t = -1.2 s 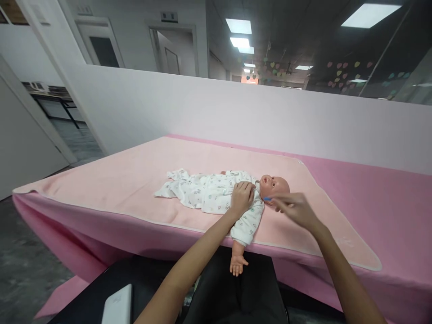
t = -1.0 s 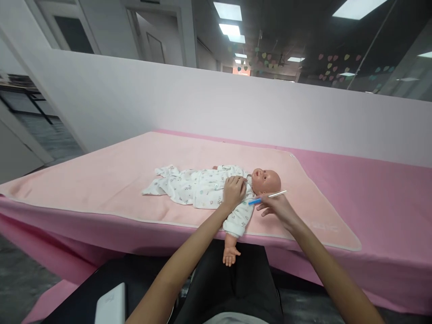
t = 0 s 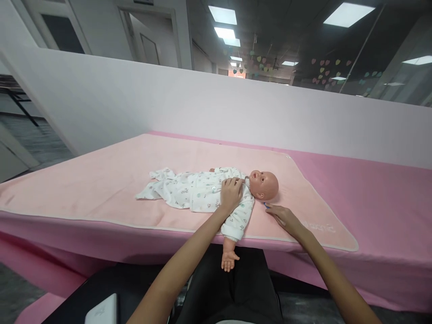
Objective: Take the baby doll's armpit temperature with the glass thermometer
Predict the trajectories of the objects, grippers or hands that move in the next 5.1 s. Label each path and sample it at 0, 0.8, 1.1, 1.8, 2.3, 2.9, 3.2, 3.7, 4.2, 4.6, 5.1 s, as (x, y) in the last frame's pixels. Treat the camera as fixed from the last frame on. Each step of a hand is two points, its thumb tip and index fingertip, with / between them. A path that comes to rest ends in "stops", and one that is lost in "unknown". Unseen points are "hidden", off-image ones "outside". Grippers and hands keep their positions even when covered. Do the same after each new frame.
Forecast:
right hand: (272, 213)/(263, 212) (266, 212)/(258, 214) (270, 209)/(263, 207) (269, 208)/(264, 206) (266, 207)/(262, 204) (270, 207)/(267, 204) (255, 196)/(249, 192) (242, 185)/(238, 178) stops

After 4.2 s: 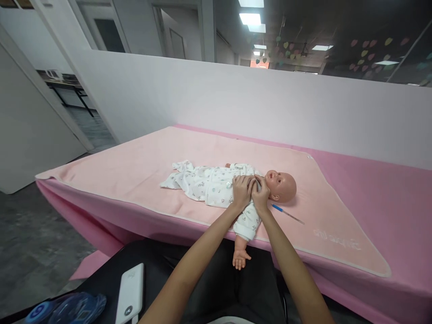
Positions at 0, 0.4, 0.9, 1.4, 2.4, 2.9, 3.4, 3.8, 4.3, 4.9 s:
left hand: (253, 179)/(255, 179) (253, 182)/(255, 180) (253, 181)/(254, 179) (241, 185)/(243, 184) (238, 183)/(241, 183) (238, 180)/(242, 181) (242, 185)/(244, 182) stops
right hand: (256, 182)/(252, 175) (257, 182)/(254, 176) (258, 181)/(254, 178) (260, 181)/(258, 177) (249, 185)/(246, 185) stops

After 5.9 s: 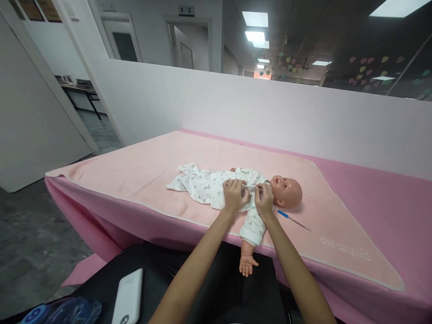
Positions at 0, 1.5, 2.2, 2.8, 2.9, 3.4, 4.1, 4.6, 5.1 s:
left hand: (245, 189)/(246, 186) (233, 185)/(233, 183) (234, 185)/(234, 184) (229, 185)/(229, 186) (228, 185)/(228, 187) (224, 186)/(228, 185) (259, 180)/(260, 182) (261, 187)/(259, 187) unknown
right hand: (258, 188)/(255, 189) (256, 186)/(252, 186) (256, 187)/(252, 187) (256, 187)/(252, 187) (256, 187)/(252, 187) (257, 188)/(253, 187) (296, 220)/(290, 216) (309, 232)/(307, 229) (314, 228)/(309, 229)

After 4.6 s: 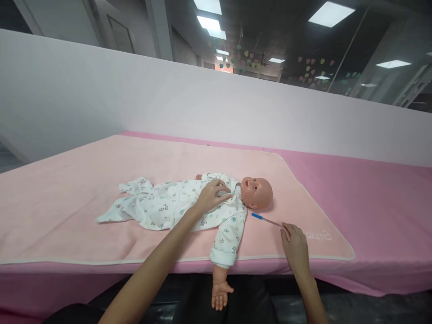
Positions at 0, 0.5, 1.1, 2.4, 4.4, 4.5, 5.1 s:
glass thermometer with blue end: (269, 221) (271, 223) (236, 185) hidden hidden hidden hidden
right hand: (283, 229)/(281, 226) (286, 225)/(282, 226) (249, 185)/(246, 188) (239, 185)/(238, 191) (264, 177)/(257, 181) (266, 175)/(260, 179) (265, 177)/(257, 184)

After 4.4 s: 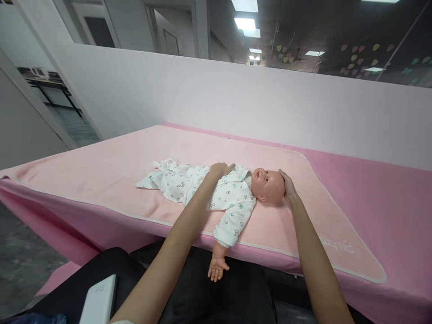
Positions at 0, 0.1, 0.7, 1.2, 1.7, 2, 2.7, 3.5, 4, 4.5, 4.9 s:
left hand: (235, 165)/(226, 170) (235, 165)/(226, 171) (234, 165)/(226, 171) (234, 165)/(226, 171) (235, 165)/(226, 172) (235, 165)/(226, 172) (235, 165)/(226, 171) (245, 175)/(244, 175) (242, 173)/(233, 178) (239, 165)/(242, 167) (231, 161)/(235, 159)
right hand: (279, 169)/(271, 174) (281, 168)/(274, 172) (279, 169)/(269, 175) (279, 169)/(269, 175) (278, 170)/(274, 175) (287, 168)/(278, 170) (279, 169)/(269, 177) (279, 170)/(267, 174) (282, 170)/(276, 170) (243, 173)/(242, 178) (245, 173)/(242, 175)

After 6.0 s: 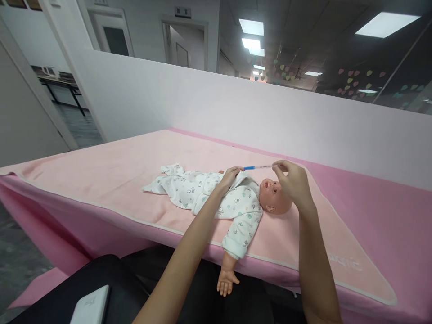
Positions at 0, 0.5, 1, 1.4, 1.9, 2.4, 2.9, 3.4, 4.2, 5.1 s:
glass thermometer with blue end: (260, 167) (261, 159) (263, 152) (261, 153) (261, 159) (264, 167) (281, 227) stops
left hand: (240, 171)/(246, 171) (254, 188)/(254, 189) (254, 188)/(254, 189) (254, 188)/(254, 188) (253, 188)/(254, 189) (253, 188)/(253, 188) (254, 187)/(253, 188) (254, 188)/(254, 187) (250, 185)/(249, 183) (249, 192)/(253, 185)
right hand: (275, 167)/(271, 168) (281, 165)/(276, 163) (284, 162)/(279, 160) (285, 160)/(276, 170) (286, 158)/(278, 174) (289, 167)/(282, 182) (294, 224)/(294, 237) (290, 218)/(290, 224) (252, 189)/(246, 188) (250, 190)/(246, 183)

